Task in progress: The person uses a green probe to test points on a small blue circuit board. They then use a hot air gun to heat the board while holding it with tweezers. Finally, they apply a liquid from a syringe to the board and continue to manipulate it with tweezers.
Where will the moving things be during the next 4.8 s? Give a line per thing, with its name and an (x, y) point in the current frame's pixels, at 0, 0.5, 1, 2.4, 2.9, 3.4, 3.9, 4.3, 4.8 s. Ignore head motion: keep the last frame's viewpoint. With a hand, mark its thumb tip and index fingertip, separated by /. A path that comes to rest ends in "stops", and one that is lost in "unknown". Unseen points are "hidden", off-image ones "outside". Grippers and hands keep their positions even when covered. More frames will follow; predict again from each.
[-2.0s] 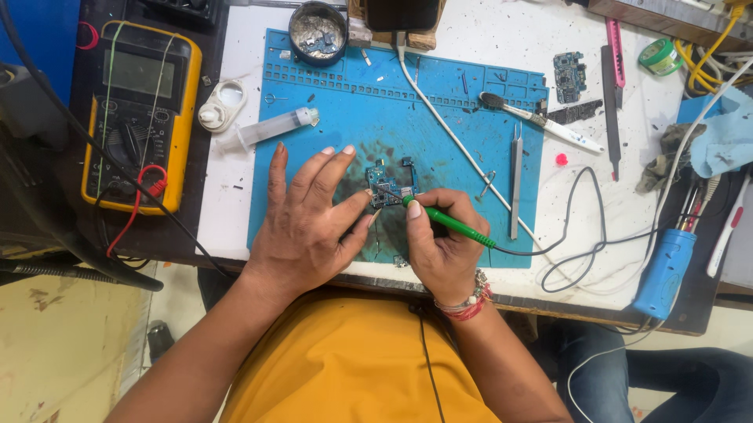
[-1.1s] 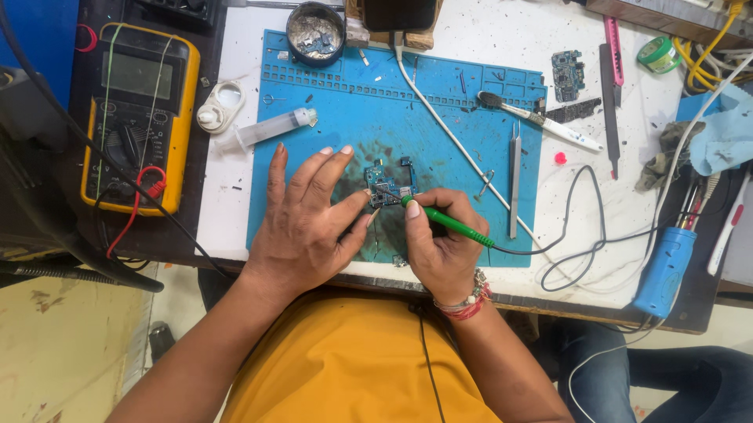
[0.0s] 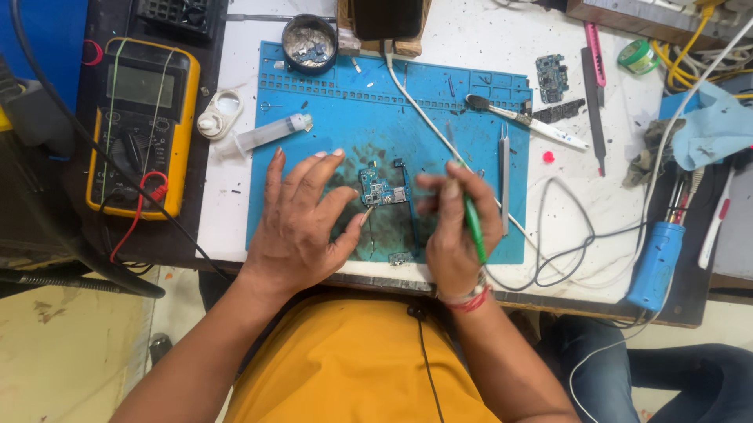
green test probe: (473, 221) outside (490, 5) (453, 223) (444, 222) (445, 221) (486, 175) (476, 18) (499, 178)
right hand: (448, 183)/(450, 163) outside outside (415, 199)/(422, 198) (409, 200)/(416, 200) (409, 200)/(416, 198) (446, 141)/(463, 122) (423, 30)/outside (469, 129)/(467, 106)

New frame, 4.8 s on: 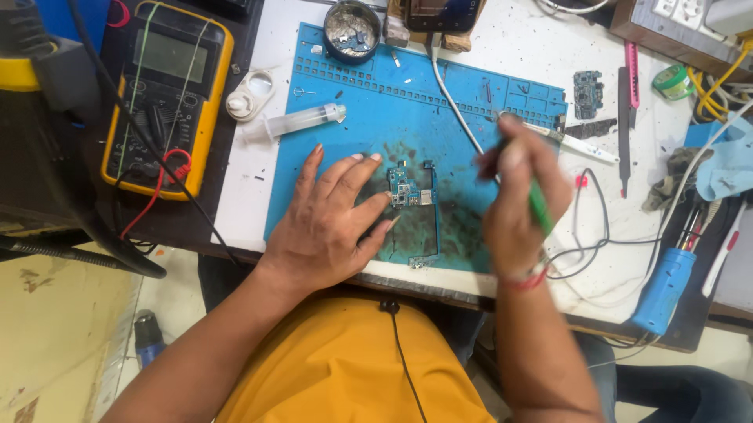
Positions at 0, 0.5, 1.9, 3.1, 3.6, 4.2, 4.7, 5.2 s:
green test probe: (537, 202) (488, 222) (475, 230) stops
right hand: (513, 148)/(513, 123) (454, 204)/(456, 198) (439, 205)/(442, 207) stops

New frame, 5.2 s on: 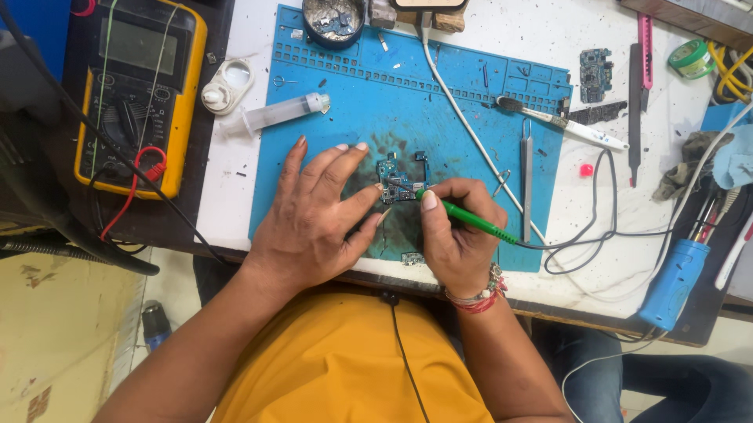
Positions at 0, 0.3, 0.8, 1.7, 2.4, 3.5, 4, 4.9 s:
green test probe: (471, 219) (471, 219) (470, 218) (470, 220) (471, 219) (493, 223) (698, 269) hidden
left hand: (378, 221)/(376, 191) (378, 221)/(376, 190) (379, 221)/(376, 191) (377, 220)/(376, 191) (378, 220)/(376, 190) (376, 219)/(374, 186) (377, 220)/(374, 188) (389, 215)/(388, 169)
right hand: (432, 191)/(436, 194) (431, 191)/(436, 193) (431, 192)/(435, 193) (432, 192)/(436, 195) (433, 191)/(436, 196) (462, 188)/(468, 183) (665, 225)/(655, 221) outside

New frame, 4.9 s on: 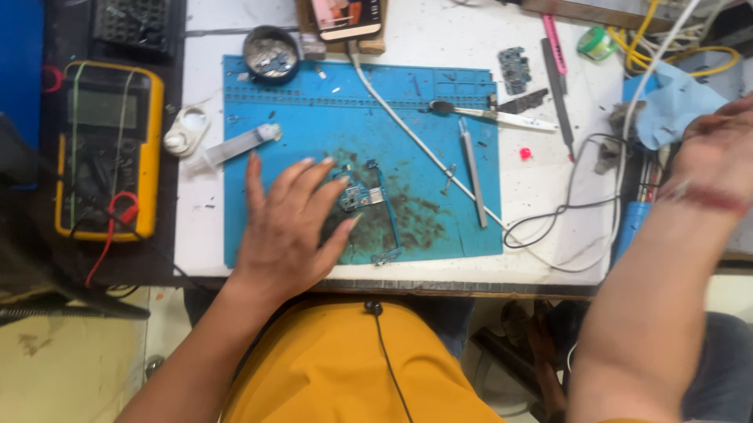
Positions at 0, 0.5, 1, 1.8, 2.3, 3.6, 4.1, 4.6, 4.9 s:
metal tweezers: (473, 173) (467, 152) (529, 175) (465, 240) (435, 295) (455, 250) (439, 234) stops
black hot air gun with yellow collar: hidden hidden outside outside outside outside outside outside (194, 288)
left hand: (350, 223)/(341, 181) (360, 203)/(340, 165) (348, 220)/(319, 178) outside/(26, 223) outside/(39, 208) outside outside outside (176, 270)/(152, 270)
right hand: outside/(744, 90) (465, 165)/(483, 162) (532, 173)/(538, 151) (467, 241)/(461, 219) (436, 301)/(418, 264) (448, 262)/(448, 223) (431, 246)/(429, 210) (429, 248)/(429, 212) (433, 249)/(431, 218)

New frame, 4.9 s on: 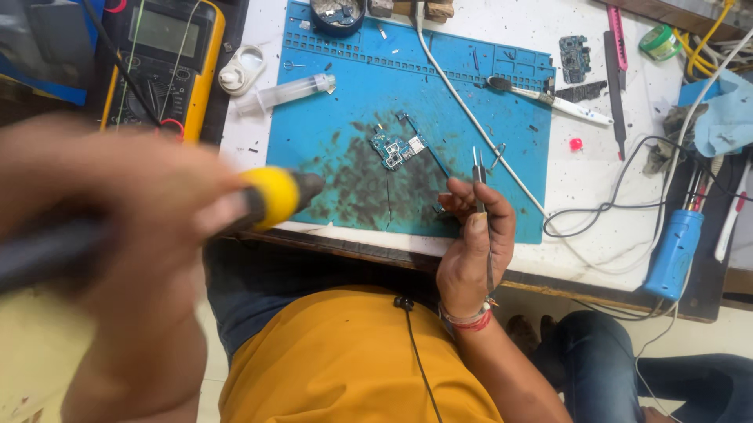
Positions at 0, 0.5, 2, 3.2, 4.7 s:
metal tweezers: (482, 214) (462, 178) (441, 197) (440, 201) (442, 204)
black hot air gun with yellow collar: (266, 197) (323, 113) (325, 91) (335, 86) (345, 86)
left hand: (251, 176)/(227, 174) (327, 38)/(322, 72) outside/(325, 27) outside/(317, 43) (334, 4)/(322, 47)
right hand: (479, 220)/(480, 190) (433, 179)/(451, 153) (409, 180)/(416, 161) (407, 186)/(412, 171) (409, 192)/(412, 176)

